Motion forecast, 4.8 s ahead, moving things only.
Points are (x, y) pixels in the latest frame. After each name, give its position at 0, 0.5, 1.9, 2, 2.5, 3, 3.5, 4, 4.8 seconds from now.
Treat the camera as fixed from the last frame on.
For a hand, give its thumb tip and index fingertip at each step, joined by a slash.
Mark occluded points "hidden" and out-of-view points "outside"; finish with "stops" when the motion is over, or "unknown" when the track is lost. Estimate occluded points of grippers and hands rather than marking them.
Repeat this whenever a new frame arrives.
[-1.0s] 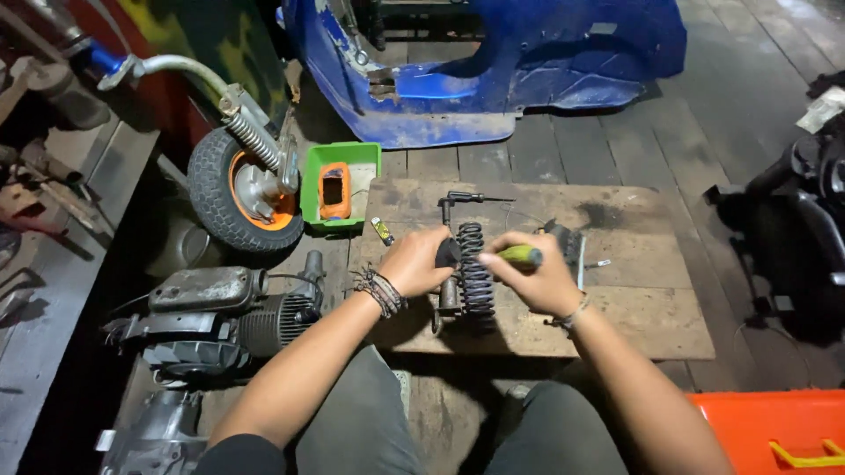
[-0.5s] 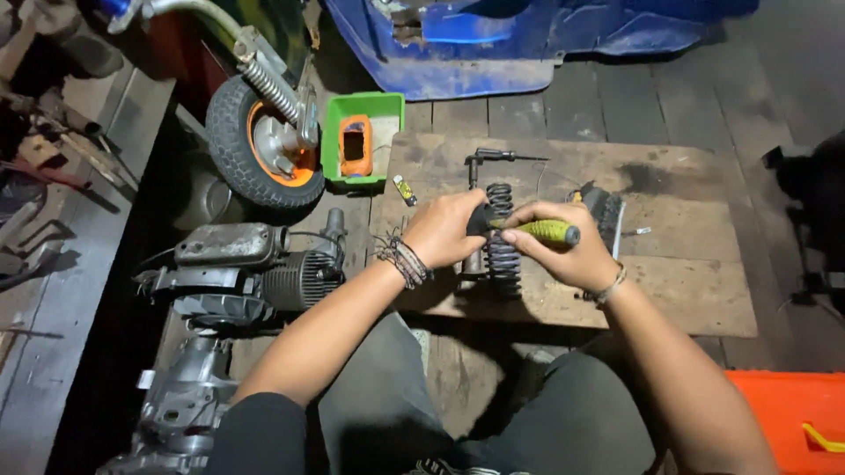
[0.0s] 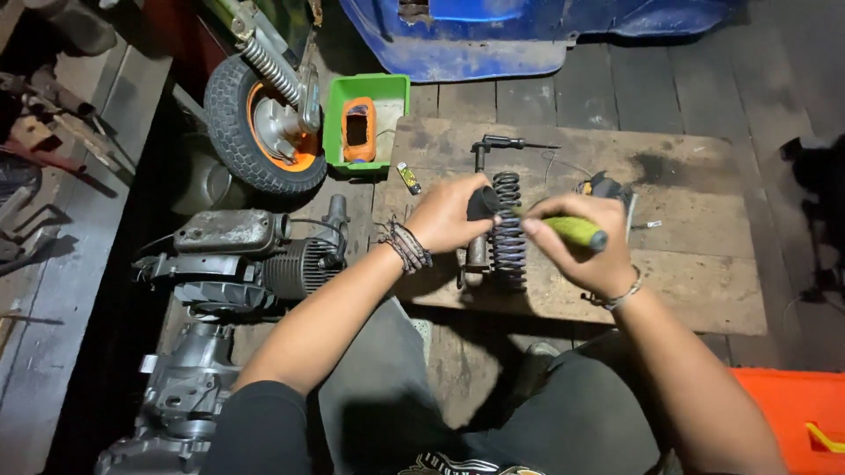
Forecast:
yellow-green handled file: (565, 228) (613, 226) (541, 254) (529, 252) (534, 256) (556, 259) (582, 234) (578, 234) (575, 217)
black cylindrical sleeve: (482, 205) (478, 199) (473, 197) (474, 200) (467, 192) (469, 193) (482, 207) stops
left hand: (490, 225)/(490, 200) (500, 217)/(487, 202) (481, 214)/(480, 193) (485, 219)/(483, 195) (482, 210)/(479, 185) (493, 217)/(483, 192) (488, 223)/(481, 198) stops
right hand: (526, 221)/(528, 220) (582, 204)/(581, 207) (509, 242)/(511, 239) (497, 245)/(499, 239) (503, 243)/(507, 241) (524, 247)/(524, 244) (555, 203)/(565, 204) (542, 220)/(542, 227) (538, 203)/(538, 213)

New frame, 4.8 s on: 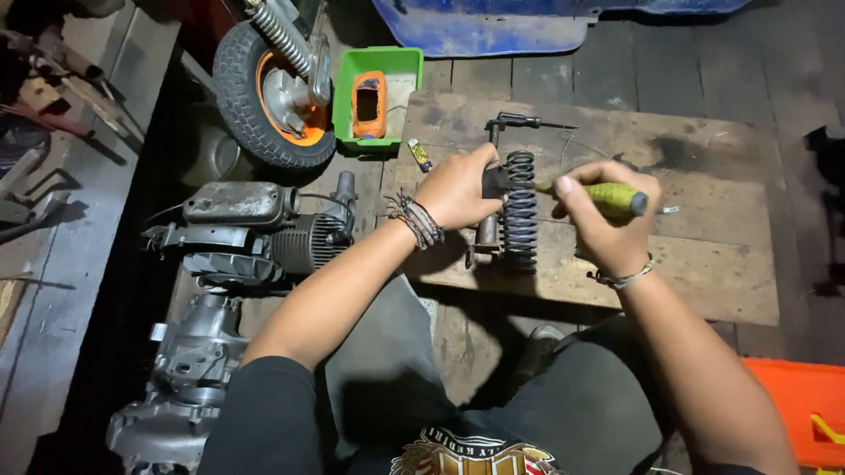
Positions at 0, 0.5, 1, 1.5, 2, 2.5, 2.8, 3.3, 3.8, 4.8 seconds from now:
yellow-green handled file: (597, 194) (617, 181) (558, 208) (621, 192) (543, 216) (612, 217) (562, 223) (608, 200) (549, 212) (542, 207)
black cylindrical sleeve: (495, 183) (489, 182) (494, 185) (493, 178) (495, 180) (492, 178) (498, 187) (485, 172) (491, 174) (485, 166)
left hand: (500, 205)/(494, 174) (482, 204)/(481, 166) (492, 208)/(488, 169) (493, 194)/(488, 162) (491, 198)/(488, 168) (513, 195)/(497, 168) (515, 212)/(507, 179) (499, 195)/(491, 168) (497, 196)/(490, 167) (498, 183)/(482, 155)
right hand: (559, 178)/(558, 189) (583, 160)/(590, 164) (522, 201)/(524, 200) (589, 172)/(590, 181) (523, 184)/(536, 197) (588, 188)/(583, 200) (526, 210)/(527, 211) (576, 178)/(580, 179) (517, 200)/(517, 197) (520, 183)/(529, 183)

